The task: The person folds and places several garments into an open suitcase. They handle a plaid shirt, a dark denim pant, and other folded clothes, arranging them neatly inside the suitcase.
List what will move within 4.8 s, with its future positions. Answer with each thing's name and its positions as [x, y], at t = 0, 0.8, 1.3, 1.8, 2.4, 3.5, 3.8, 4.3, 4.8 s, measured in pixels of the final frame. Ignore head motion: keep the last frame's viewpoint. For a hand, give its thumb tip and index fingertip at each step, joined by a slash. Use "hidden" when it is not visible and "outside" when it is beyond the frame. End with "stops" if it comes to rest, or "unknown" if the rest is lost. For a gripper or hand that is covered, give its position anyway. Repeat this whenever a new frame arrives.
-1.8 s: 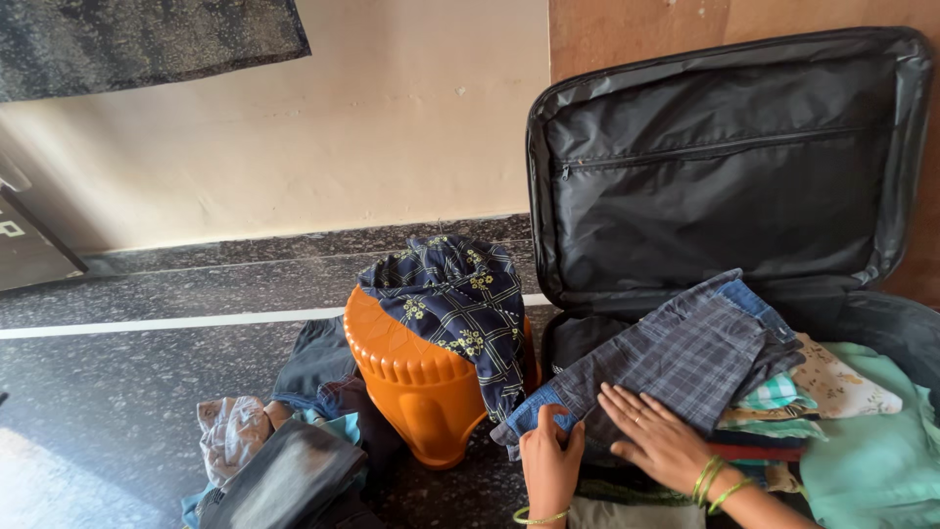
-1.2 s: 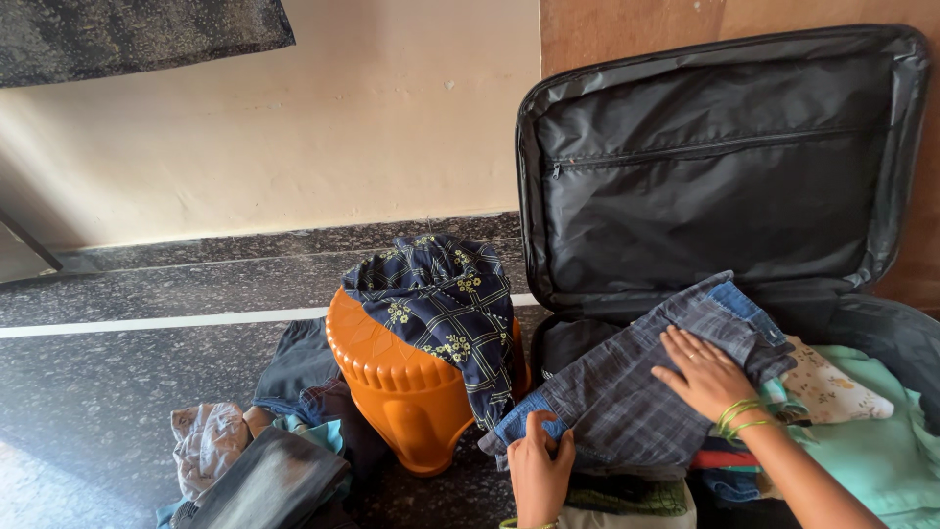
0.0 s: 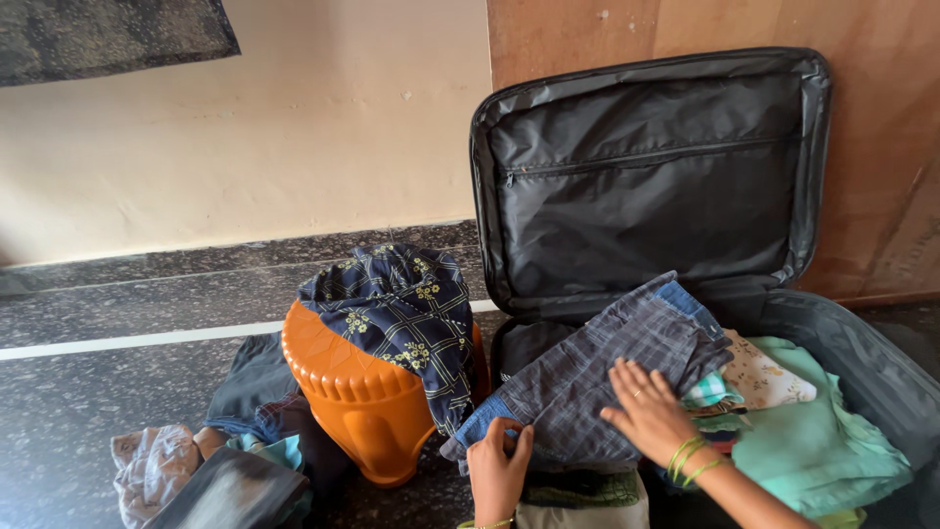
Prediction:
grey-blue plaid garment with denim trim: [595, 376] [598, 379] [596, 378] [598, 375] [610, 373] [613, 364] [629, 356] stops
left hand: [528, 428]/[518, 434] [528, 439]/[515, 441] [531, 435]/[515, 437] [525, 429]/[513, 429] [473, 426]/[454, 414] [451, 414]/[432, 395] [462, 416]/[437, 391] [485, 412]/[461, 394] [533, 416]/[519, 397]
right hand: [603, 412]/[613, 366] [600, 380]/[606, 341] [624, 337]/[641, 310] [628, 333]/[647, 309] [543, 461]/[550, 401] [547, 431]/[550, 398] [593, 392]/[595, 388] [621, 380]/[621, 390] [619, 383]/[636, 374]

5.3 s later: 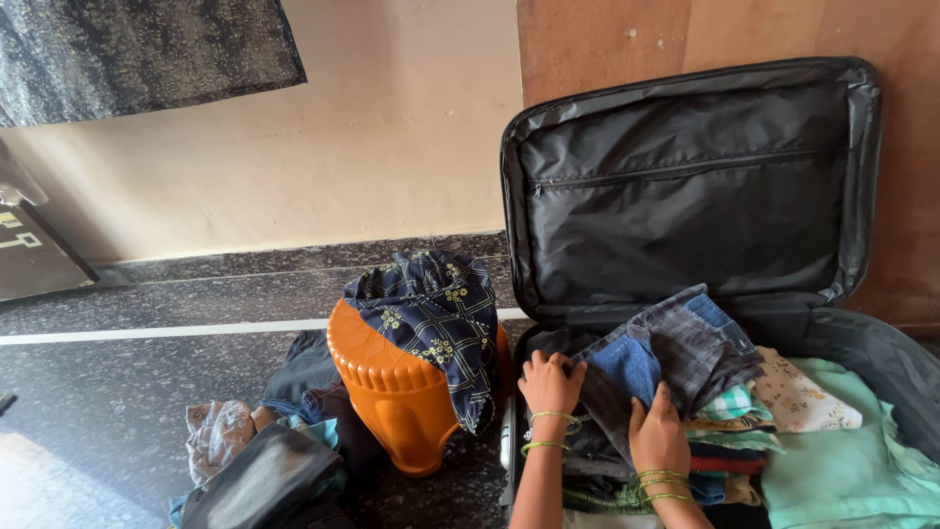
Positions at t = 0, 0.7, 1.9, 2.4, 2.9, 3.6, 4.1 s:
left hand: [584, 367]/[566, 368] [562, 364]/[552, 375] [646, 404]/[617, 358] [647, 403]/[618, 360] [646, 405]/[617, 363] [647, 408]/[614, 365] [638, 401]/[614, 368]
right hand: [637, 398]/[665, 381] [643, 399]/[658, 381] [641, 340]/[644, 328] [623, 332]/[631, 326] [626, 324]/[628, 309] [610, 368]/[620, 336] [643, 359]/[651, 321]

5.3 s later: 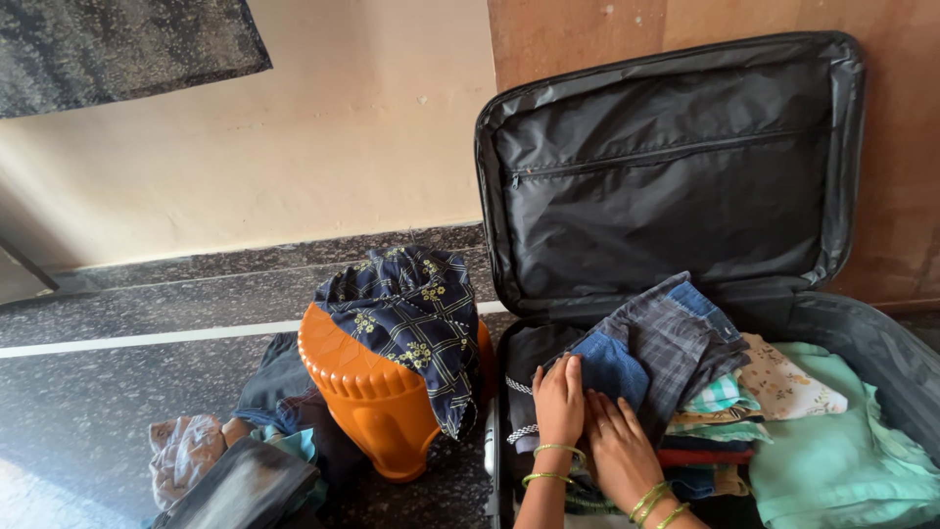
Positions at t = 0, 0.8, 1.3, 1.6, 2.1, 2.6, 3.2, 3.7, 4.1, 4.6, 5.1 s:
grey-blue plaid garment with denim trim: [646, 357] [649, 356] [659, 345] [664, 344] [653, 345] [648, 351] [635, 353] [645, 361] [641, 379] stops
left hand: [571, 362]/[578, 359] [552, 352]/[553, 348] [591, 358]/[565, 357] [633, 379]/[575, 344] [601, 385]/[566, 347] [590, 378]/[558, 334] [575, 373]/[563, 329] [555, 376]/[557, 332] [542, 379]/[535, 356] [552, 373]/[523, 357] [548, 372]/[524, 355]
right hand: [591, 445]/[584, 398] [599, 432]/[593, 388] [631, 395]/[633, 370] [626, 393]/[646, 378] [602, 425]/[614, 439] [577, 452]/[574, 440] [642, 378]/[635, 363] [755, 348]/[717, 321] [771, 363]/[750, 351] [743, 370]/[751, 374] [729, 370]/[738, 370]

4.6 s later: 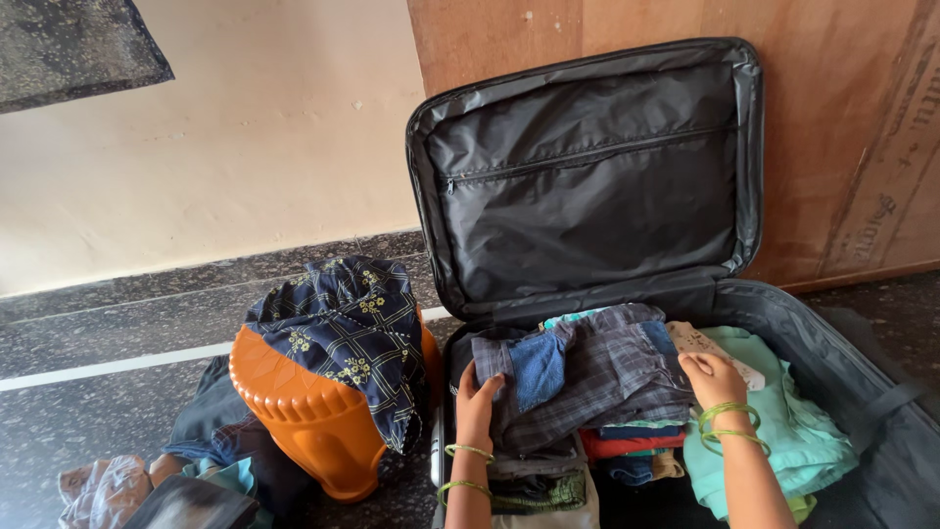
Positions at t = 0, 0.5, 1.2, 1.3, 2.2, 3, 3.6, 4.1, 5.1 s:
right hand: [682, 356]/[689, 359] [668, 357]/[677, 356] [667, 350]/[693, 330] [669, 346]/[697, 323] [631, 376]/[637, 325] [629, 375]/[613, 333] [655, 344]/[663, 340] [576, 394]/[583, 342] [644, 385]/[608, 337]

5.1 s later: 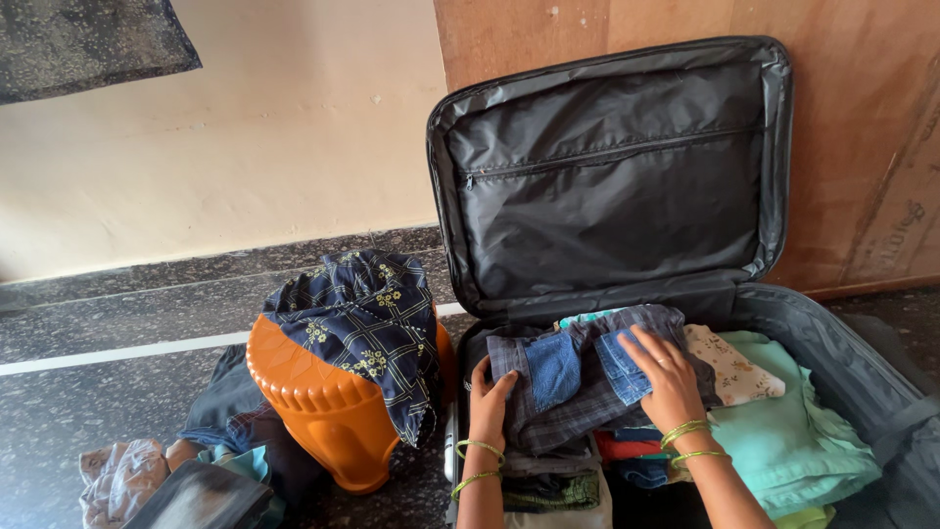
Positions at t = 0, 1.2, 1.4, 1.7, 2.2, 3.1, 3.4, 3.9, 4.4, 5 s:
grey-blue plaid garment with denim trim: [592, 378] [600, 372] [617, 367] [635, 340] [647, 344] [645, 355] [634, 350] [624, 355] stops
left hand: [513, 373]/[491, 357] [530, 369]/[488, 342] [532, 354]/[517, 329] [645, 354]/[609, 308] [713, 351]/[682, 303] [683, 370]/[668, 334] [671, 369]/[662, 336] [658, 369]/[639, 331] [640, 362]/[640, 336] [644, 363]/[628, 336]
right hand: [659, 387]/[623, 338] [572, 396]/[573, 360] [602, 372]/[588, 349] [681, 343]/[641, 338] [736, 335]/[705, 330] [708, 366]/[708, 352] [670, 357]/[665, 341] [655, 361]/[660, 342] [644, 374]/[657, 346] [627, 402]/[663, 346]

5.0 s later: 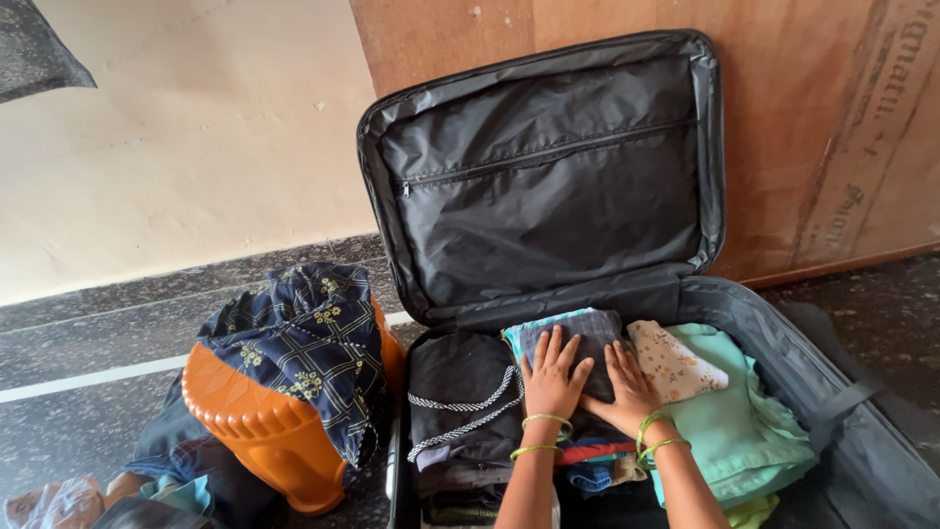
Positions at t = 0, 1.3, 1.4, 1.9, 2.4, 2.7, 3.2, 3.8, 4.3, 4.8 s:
grey-blue plaid garment with denim trim: [579, 357] [579, 353] [579, 352] [598, 349] [598, 356] [611, 350] [621, 354] [601, 348] [575, 331] [564, 345]
left hand: [590, 364]/[575, 337] [566, 373]/[543, 370] [572, 370]/[544, 367] [617, 386]/[573, 353] [587, 383]/[583, 359] [588, 387]/[587, 354] [586, 396]/[585, 359] [563, 381]/[559, 350] [551, 369]/[518, 336] [548, 369]/[533, 343]
right hand: [578, 402]/[612, 344] [579, 396]/[619, 340] [580, 395]/[618, 339] [631, 355]/[625, 339] [646, 339]/[641, 337] [676, 328]/[646, 340] [701, 328]/[644, 335] [717, 329]/[658, 317] [619, 343]/[638, 297] [599, 357]/[607, 325]

